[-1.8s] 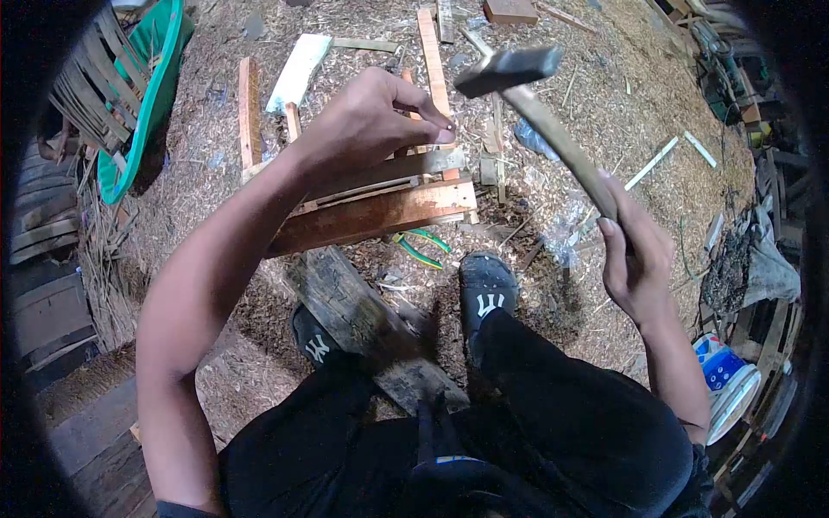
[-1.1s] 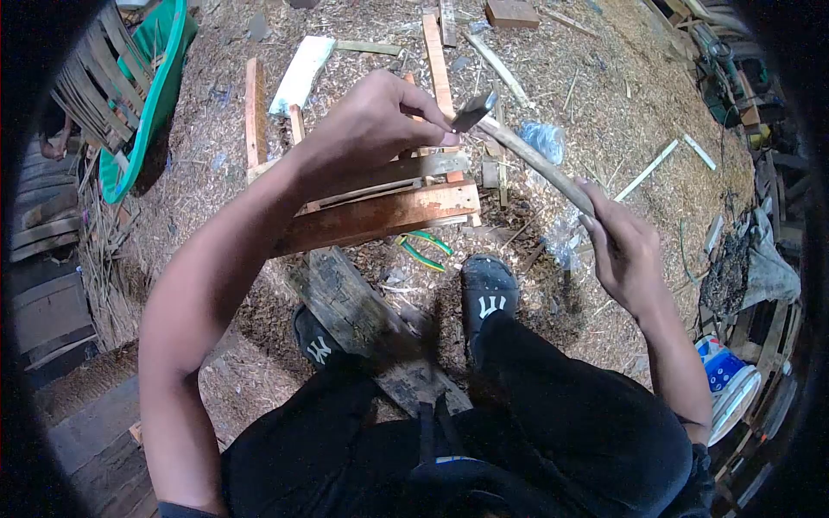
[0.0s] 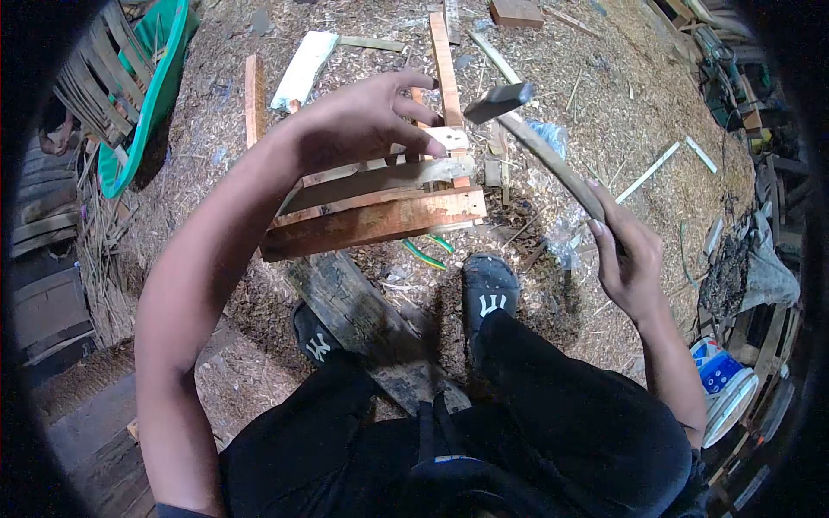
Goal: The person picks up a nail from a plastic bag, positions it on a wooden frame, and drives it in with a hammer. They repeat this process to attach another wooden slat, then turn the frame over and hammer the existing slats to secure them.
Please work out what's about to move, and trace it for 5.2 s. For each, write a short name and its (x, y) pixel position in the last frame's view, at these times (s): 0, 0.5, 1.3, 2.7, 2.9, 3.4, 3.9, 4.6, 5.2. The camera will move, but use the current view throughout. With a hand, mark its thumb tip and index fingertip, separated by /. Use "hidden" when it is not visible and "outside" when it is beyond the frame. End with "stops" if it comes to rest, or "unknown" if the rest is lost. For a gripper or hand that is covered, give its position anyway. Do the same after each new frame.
wooden-handled hammer: (544, 152) (530, 151) (516, 163) (525, 166) (545, 142) (500, 84) (457, 69) (461, 46) (462, 56)
slatted wooden frame: (376, 181) (378, 172) (376, 172) (375, 180) (372, 175) (375, 183) (360, 177) (337, 169) (338, 167)
left hand: (437, 151)/(439, 105) (436, 146)/(440, 101) (433, 143)/(438, 101) (430, 154)/(431, 109) (435, 124)/(434, 95) (427, 98)/(433, 106) (254, 99)/(262, 80) (234, 138)/(262, 152) (238, 146)/(266, 160)
right hand: (592, 223)/(588, 181) (591, 224)/(582, 181) (581, 230)/(573, 193) (576, 227)/(569, 192) (577, 214)/(577, 183) (478, 131)/(483, 137) (444, 111)/(447, 108) (435, 130)/(450, 102) (431, 154)/(440, 119)

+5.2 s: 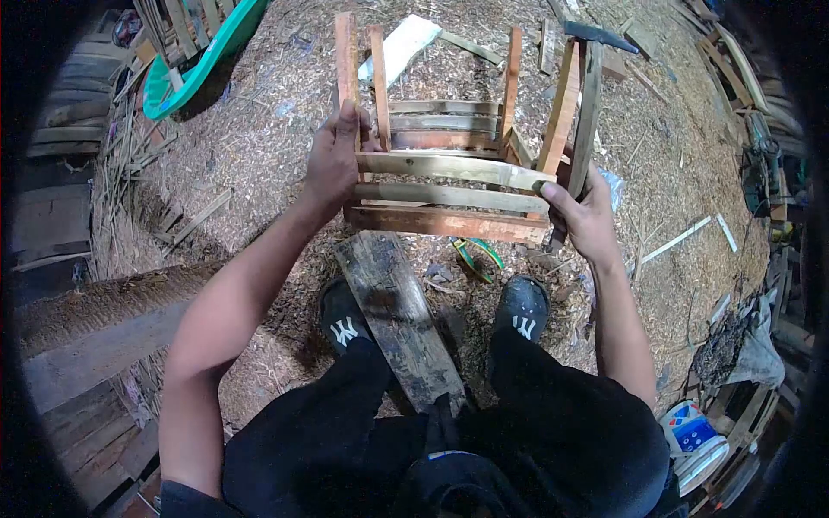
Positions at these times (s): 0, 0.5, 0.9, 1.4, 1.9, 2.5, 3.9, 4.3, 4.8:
wooden-handled hammer: (589, 104) (584, 92) (589, 100) (586, 99) (590, 113) (581, 106) (583, 96) (588, 109) (561, 169)
slatted wooden frame: (449, 162) (451, 149) (452, 160) (448, 157) (452, 160) (448, 157) (462, 135) (455, 132) (431, 121)
left hand: (349, 103)/(370, 128) (345, 87)/(369, 113) (344, 98)/(371, 121) (346, 94)/(370, 119) (354, 98)/(378, 127) (343, 96)/(371, 119) (376, 91)/(389, 87) (372, 92)/(382, 106) (344, 80)/(347, 96)
right hand: (541, 180)/(548, 149) (543, 167)/(549, 141) (548, 159)/(544, 152) (547, 161)/(542, 150) (553, 168)/(544, 160) (542, 179)/(544, 150) (573, 148)/(548, 141) (591, 153)/(570, 145) (555, 196)/(564, 190)

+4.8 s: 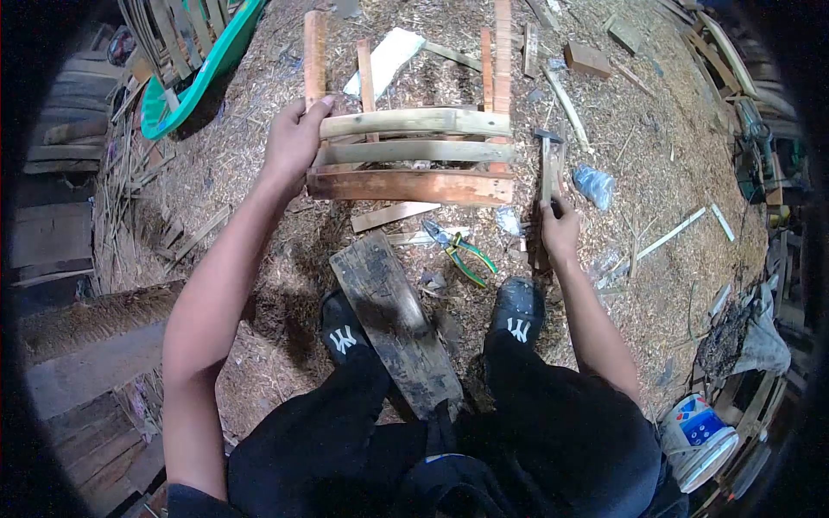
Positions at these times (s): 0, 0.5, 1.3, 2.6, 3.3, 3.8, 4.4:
wooden-handled hammer: (547, 171) (534, 240) stops
slatted wooden frame: (414, 132) (421, 122) (424, 169) (417, 169) (420, 171) (419, 176) (421, 168)
left hand: (329, 97)/(334, 112) (310, 107)/(329, 115) (308, 112)/(346, 114) (319, 101)/(345, 115) (319, 104)/(341, 121) (319, 114)/(341, 128) (320, 102)/(333, 124)
right hand: (544, 198)/(553, 191) (554, 116)/(521, 112) (524, 120)/(513, 111) (512, 122)/(502, 109) (516, 127)/(509, 112) (513, 134)/(503, 124) (512, 130)/(505, 119)

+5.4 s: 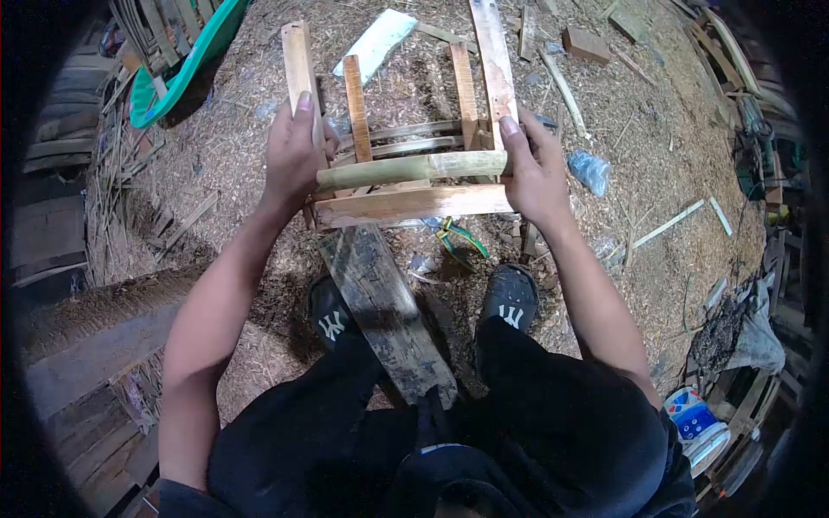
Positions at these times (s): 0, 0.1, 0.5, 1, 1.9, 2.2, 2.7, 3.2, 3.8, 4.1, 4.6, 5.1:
slatted wooden frame: (411, 159) (411, 160) (407, 125) (404, 128) (406, 132) (407, 127) (406, 136) (407, 128) (405, 131) (406, 133) (407, 138) (406, 143)
left hand: (304, 93)/(323, 118) (305, 99)/(321, 121) (313, 67)/(326, 89) (312, 71)/(323, 94) (313, 69)/(326, 90) (327, 69)/(325, 91) (330, 80)/(326, 97) (336, 79)/(329, 94) (332, 79)/(326, 97) (336, 81)/(328, 97) (329, 92)/(319, 96) (327, 88)/(323, 96)
right hand: (505, 122)/(497, 107) (506, 118)/(496, 104) (499, 76)/(486, 78) (494, 74)/(483, 78) (484, 91)/(484, 82) (489, 83)/(484, 78) (492, 85)/(485, 83) (488, 77)/(483, 75) (485, 82)/(484, 85) (484, 85)/(486, 83) (483, 98)/(487, 89) (488, 103)/(492, 95)

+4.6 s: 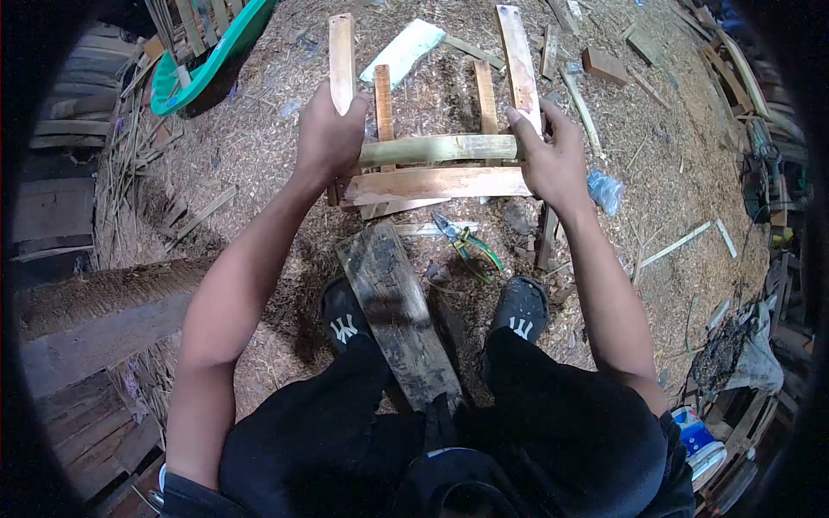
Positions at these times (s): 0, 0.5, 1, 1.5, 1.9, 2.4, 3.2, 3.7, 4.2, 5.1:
slatted wooden frame: (438, 148) (437, 153) (434, 125) (433, 135) (433, 136) (432, 135) (428, 136) (427, 141) stops
left hand: (364, 96)/(352, 100) (363, 92)/(358, 100) (386, 123)/(383, 136) (396, 178)/(379, 203) (398, 186)/(381, 204) (364, 181)/(371, 212) (366, 161)/(370, 213) (355, 166)/(361, 212) (364, 165)/(367, 209) (358, 165)/(358, 206)
right hand: (513, 115)/(516, 106) (519, 121)/(521, 112) (505, 136)/(513, 134) (498, 153)/(507, 175) (497, 169)/(506, 182) (520, 161)/(510, 182) (536, 148)/(523, 190) (542, 152)/(531, 192) stops

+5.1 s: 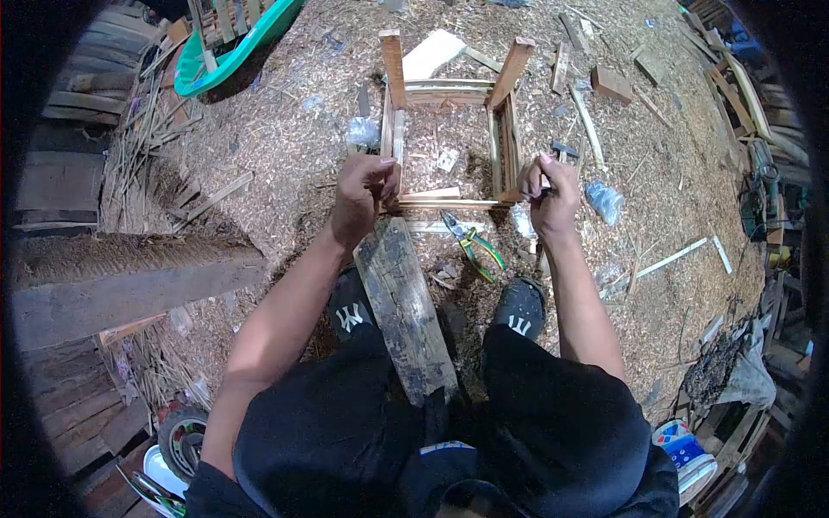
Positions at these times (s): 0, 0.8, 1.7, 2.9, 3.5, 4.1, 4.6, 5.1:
slatted wooden frame: (448, 141) (457, 116) (465, 110) (457, 109) stops
left hand: (383, 154)/(379, 193) (379, 130)/(378, 171) (365, 110)/(402, 160) (381, 107)/(398, 162) stops
right hand: (548, 154)/(537, 192) (554, 145)/(541, 175) (571, 132)/(533, 157) (550, 138)/(543, 151) (549, 140)/(542, 152) (541, 153)/(536, 152) stops

